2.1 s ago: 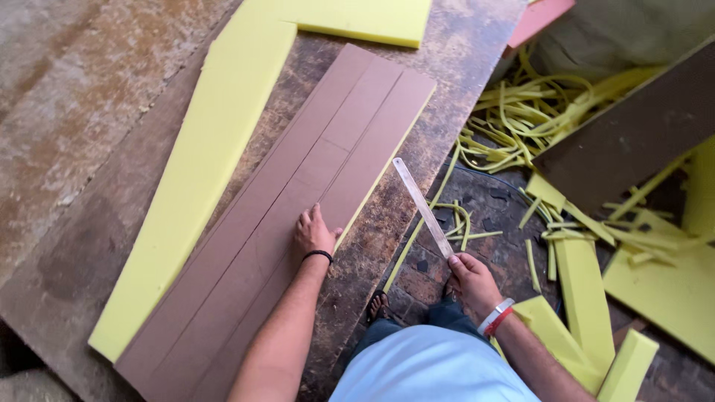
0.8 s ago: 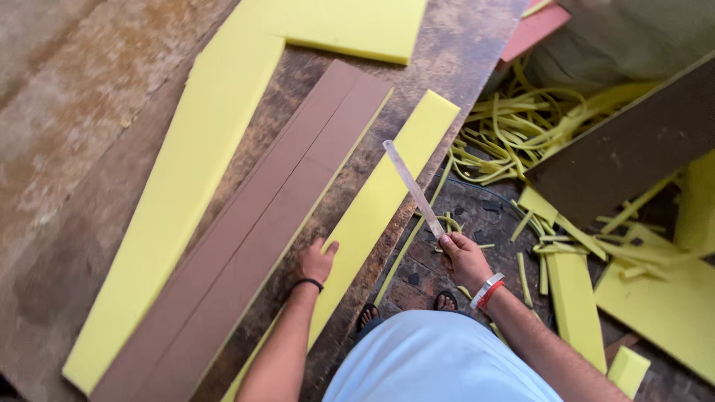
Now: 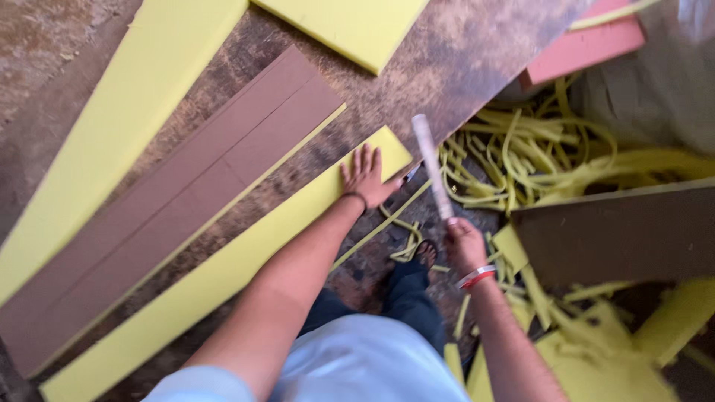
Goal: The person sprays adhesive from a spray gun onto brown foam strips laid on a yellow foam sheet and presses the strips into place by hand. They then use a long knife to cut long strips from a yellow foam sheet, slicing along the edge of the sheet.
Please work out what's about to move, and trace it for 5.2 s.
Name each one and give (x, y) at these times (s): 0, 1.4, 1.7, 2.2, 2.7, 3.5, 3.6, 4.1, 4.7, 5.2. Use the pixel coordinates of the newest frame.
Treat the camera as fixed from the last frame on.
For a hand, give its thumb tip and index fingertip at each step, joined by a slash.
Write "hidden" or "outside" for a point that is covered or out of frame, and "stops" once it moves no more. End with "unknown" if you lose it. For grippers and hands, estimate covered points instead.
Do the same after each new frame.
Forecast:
long metal knife blade: (432, 168) (389, 157) (411, 182) (461, 191) (466, 188) (483, 110) (496, 90) (440, 146) (409, 170) (402, 180)
long yellow foam strip with brown backing: (229, 266) (249, 245) (243, 254) (267, 237) (360, 203) (374, 186) (375, 185) (371, 187) (366, 195) (341, 216)
left hand: (400, 182)/(376, 144) (387, 213)/(364, 155) (386, 214)/(367, 155) (315, 245)/(305, 191) (406, 198)/(391, 148) (406, 170)/(396, 131) (406, 169)/(394, 130) (407, 166)/(396, 128) (413, 156)/(401, 120) (335, 237)/(340, 205)
right hand: (449, 215)/(443, 224) (418, 189)/(419, 201) (441, 212)/(440, 224) (455, 245)/(443, 249) (443, 235)/(434, 235) (455, 155)/(444, 157) (455, 149)/(444, 152) (415, 193)/(405, 198) (380, 222)/(371, 226) (369, 238)/(360, 243)

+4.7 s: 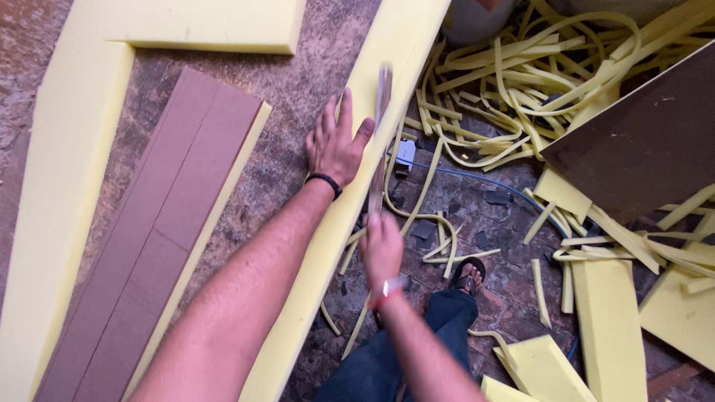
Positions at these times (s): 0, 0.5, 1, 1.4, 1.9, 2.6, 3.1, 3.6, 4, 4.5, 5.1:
long metal knife blade: (380, 143) (375, 158) (343, 244) (325, 285) (317, 328) (292, 347) outside outside outside outside (484, 372)
long yellow foam strip with brown backing: (341, 195) (318, 233) (317, 228) (310, 238) (306, 255) (301, 273) (284, 321) (273, 341) (289, 317) (310, 242) (309, 244)
left hand: (373, 121)/(344, 89) (322, 262)/(311, 220) (330, 228)/(320, 189) (322, 211)/(303, 169) (287, 335)/(278, 295) (271, 324)/(269, 270) outside/(255, 370) outside/(250, 359) outside/(259, 354) (275, 400)/(263, 350) (275, 369)/(256, 352)
right hand: (373, 221)/(364, 230) (367, 246)/(359, 257) (339, 314)/(332, 322) (321, 353)/(314, 361) (315, 380)/(309, 388) outside outside outside outside outside outside

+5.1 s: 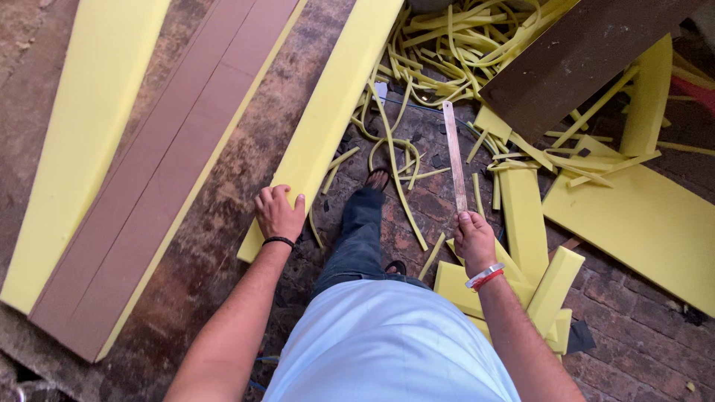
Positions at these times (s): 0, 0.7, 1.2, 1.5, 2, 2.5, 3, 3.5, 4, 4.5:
long metal knife blade: (455, 159) (496, 74) (484, 13) outside outside outside outside outside outside (318, 12)
long yellow foam strip with brown backing: (335, 95) (348, 93) (335, 95) (326, 92) (324, 94) (320, 96) (331, 53) outside (292, 112) (293, 131)
left hand: (302, 198)/(286, 188) (374, 95)/(356, 65) (366, 106)/(337, 72) (358, 100)/(324, 66) (360, 107)/(323, 68) (344, 97)/(298, 77) (345, 57)/(313, 56) outside (273, 127)/(280, 133) (322, 148)/(328, 161)
right hand: (462, 210)/(455, 219) (498, 133)/(490, 141) (503, 64)/(498, 74) (532, 14)/(527, 25) (544, 6)/(540, 16) (473, 29)/(470, 40) (440, 33)/(436, 43) outside (352, 12)/(353, 18) (356, 49)/(354, 55)

